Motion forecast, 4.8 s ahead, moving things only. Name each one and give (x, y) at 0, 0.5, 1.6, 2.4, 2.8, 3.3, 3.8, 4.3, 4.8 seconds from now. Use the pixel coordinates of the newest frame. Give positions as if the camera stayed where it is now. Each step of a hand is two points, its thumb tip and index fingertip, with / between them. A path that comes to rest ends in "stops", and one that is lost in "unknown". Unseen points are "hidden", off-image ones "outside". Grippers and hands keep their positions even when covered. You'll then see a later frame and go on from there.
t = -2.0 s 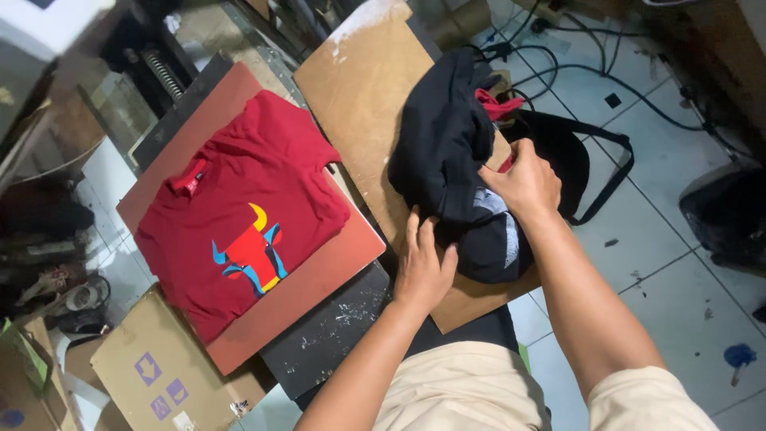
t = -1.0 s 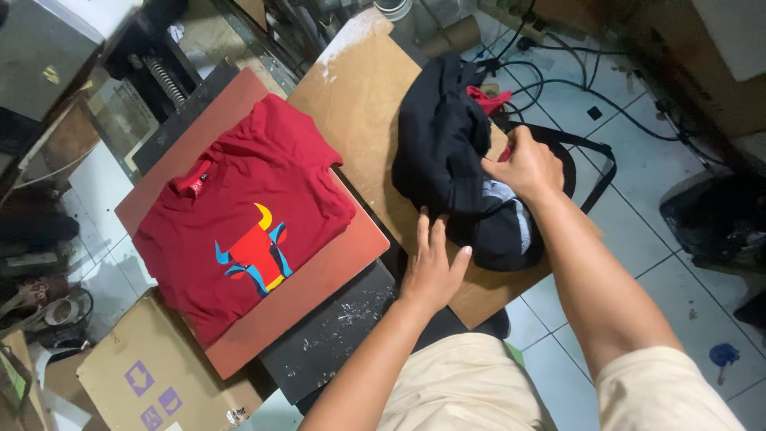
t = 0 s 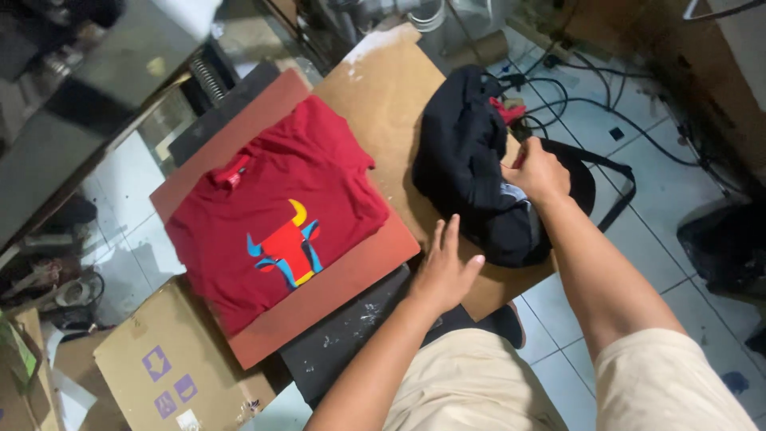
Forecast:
black garment: (469, 162) (467, 169) (463, 181) (457, 186) (454, 178) (461, 173) (469, 162) (451, 172) (449, 188)
left hand: (481, 256)/(454, 214) (465, 277)/(455, 229) (443, 295)/(439, 251) (404, 327)/(399, 291) (370, 362)/(369, 328) (316, 356)/(312, 326) (308, 312)/(307, 286) (314, 340)/(312, 317) (306, 370)/(306, 346)
right hand: (495, 166)/(522, 157) (497, 176)/(515, 168) (491, 183)/(507, 182) (493, 191)/(490, 183) (455, 254)/(471, 209) (453, 253)/(473, 208) (466, 250)/(480, 208) (446, 244)/(469, 214) (467, 236)/(466, 216)

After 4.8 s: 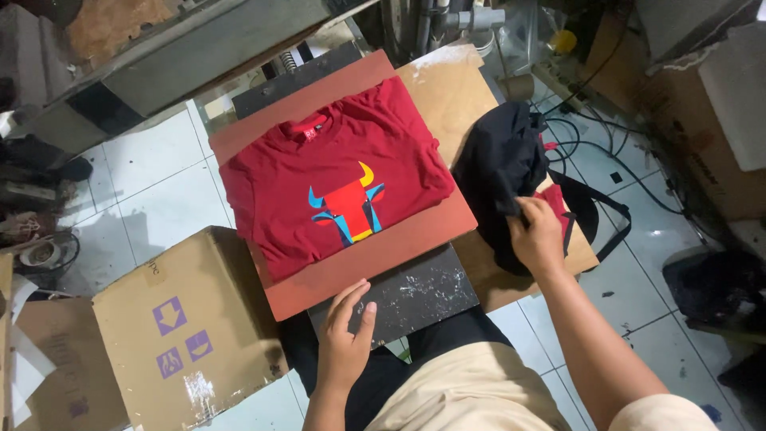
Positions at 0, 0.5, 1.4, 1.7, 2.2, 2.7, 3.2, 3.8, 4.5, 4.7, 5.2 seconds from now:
red T-shirt with bull print: (336, 180) (336, 180) (339, 178) (339, 179) (354, 214) stops
left hand: (371, 306)/(370, 286) (377, 292)/(376, 276) (335, 254)/(327, 238) (292, 270)/(292, 263) (296, 300)/(292, 289) (286, 301)/(275, 288) (285, 298)/(272, 294) (288, 297)/(272, 293) (275, 296)/(269, 296) (285, 297)/(278, 297) (285, 293)/(282, 293)
right hand: (513, 219)/(514, 201) (493, 224)/(500, 202) (419, 225)/(417, 201) (435, 210)/(436, 204) (446, 232)/(446, 216) (457, 222)/(460, 205) (457, 217)/(468, 205) (503, 218)/(502, 216) (454, 218)/(465, 205) stops

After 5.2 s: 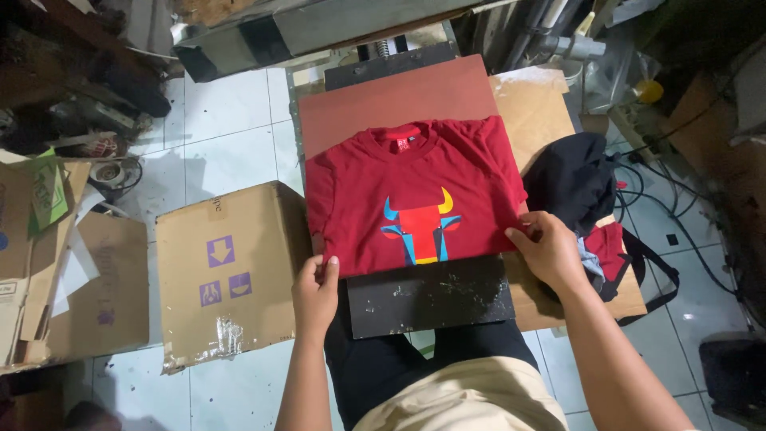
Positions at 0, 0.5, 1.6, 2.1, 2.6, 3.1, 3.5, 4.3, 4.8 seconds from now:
red T-shirt with bull print: (415, 201) (413, 201) (393, 142) (403, 163) (418, 164) (399, 137) (402, 175) stops
left hand: (334, 257)/(328, 258) (335, 254)/(330, 257) (331, 208)/(309, 204) (332, 223)/(320, 221) (280, 182)/(264, 153) (289, 182)/(292, 161) (326, 245)/(312, 241) (328, 253)/(311, 251) (332, 254)/(315, 255)
right hand: (508, 234)/(522, 222) (510, 231)/(524, 225) (500, 175)/(511, 152) (495, 193)/(508, 198) (552, 111)/(578, 62) (517, 130)/(545, 139) (501, 206)/(515, 189) (510, 210)/(527, 203) (509, 209)/(522, 213)

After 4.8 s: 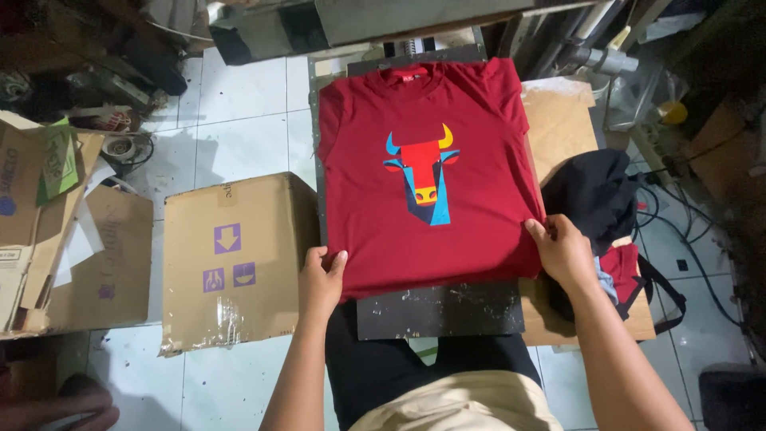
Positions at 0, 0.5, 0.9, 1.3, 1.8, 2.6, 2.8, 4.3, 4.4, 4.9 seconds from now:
red T-shirt with bull print: (426, 180) (424, 175) (424, 162) (424, 165) (424, 164) (426, 165) (430, 168) (429, 175) stops
left hand: (344, 251)/(326, 250) (343, 246)/(326, 245) (342, 229)/(325, 228) (341, 236)/(322, 233) (339, 243)/(326, 243) (341, 240)/(327, 235) (337, 248)/(329, 248) (331, 229)/(323, 228) (335, 234)/(325, 228) (352, 259)/(325, 233)
right hand: (528, 221)/(540, 226) (529, 212)/(540, 214) (527, 195)/(538, 195) (527, 215)/(545, 200) (525, 222)/(544, 206) (530, 220)/(546, 212) (536, 228)/(546, 226) (544, 203)/(550, 200) (546, 202)/(555, 193) (521, 244)/(544, 211)

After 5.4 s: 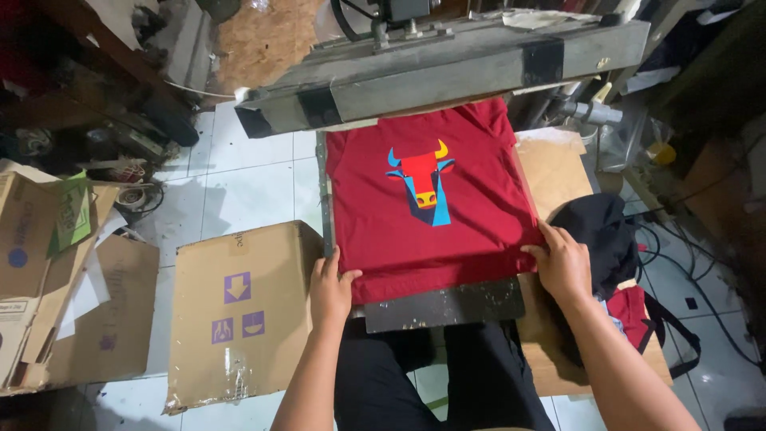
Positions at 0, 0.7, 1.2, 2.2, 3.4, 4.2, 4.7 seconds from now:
red T-shirt with bull print: (429, 198) (428, 194) (341, 211) stops
gray heat press top with cloth-wrapped handle: (431, 66) (431, 66) (431, 66) outside (427, 55) (422, 115) (422, 108)
left hand: (361, 271)/(337, 249) (403, 256)/(390, 226) (406, 143)/(395, 103) unknown
right hand: (523, 249)/(539, 220) (461, 245)/(474, 217) (485, 120)/(489, 78) unknown

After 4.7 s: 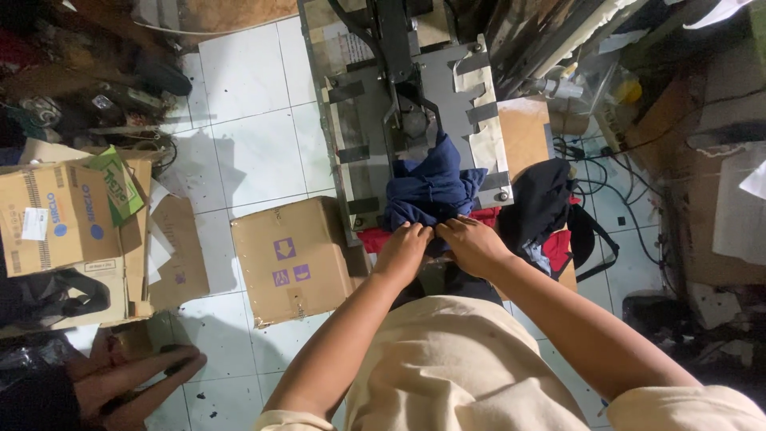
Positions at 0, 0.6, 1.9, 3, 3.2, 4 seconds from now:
red T-shirt with bull print: (372, 239) (372, 239) (372, 239) (372, 239) (372, 239) (424, 219)
gray heat press top with cloth-wrapped handle: (416, 134) (418, 134) (423, 124) (427, 116) stops
left hand: (424, 238)/(430, 233) (427, 253)/(428, 237) outside (411, 215)/(415, 204) (398, 208)/(395, 196) (368, 225)/(352, 223)
right hand: (445, 257)/(439, 230) (446, 259)/(441, 229) outside (448, 196)/(450, 193) (451, 200)/(451, 185) (485, 198)/(500, 185)

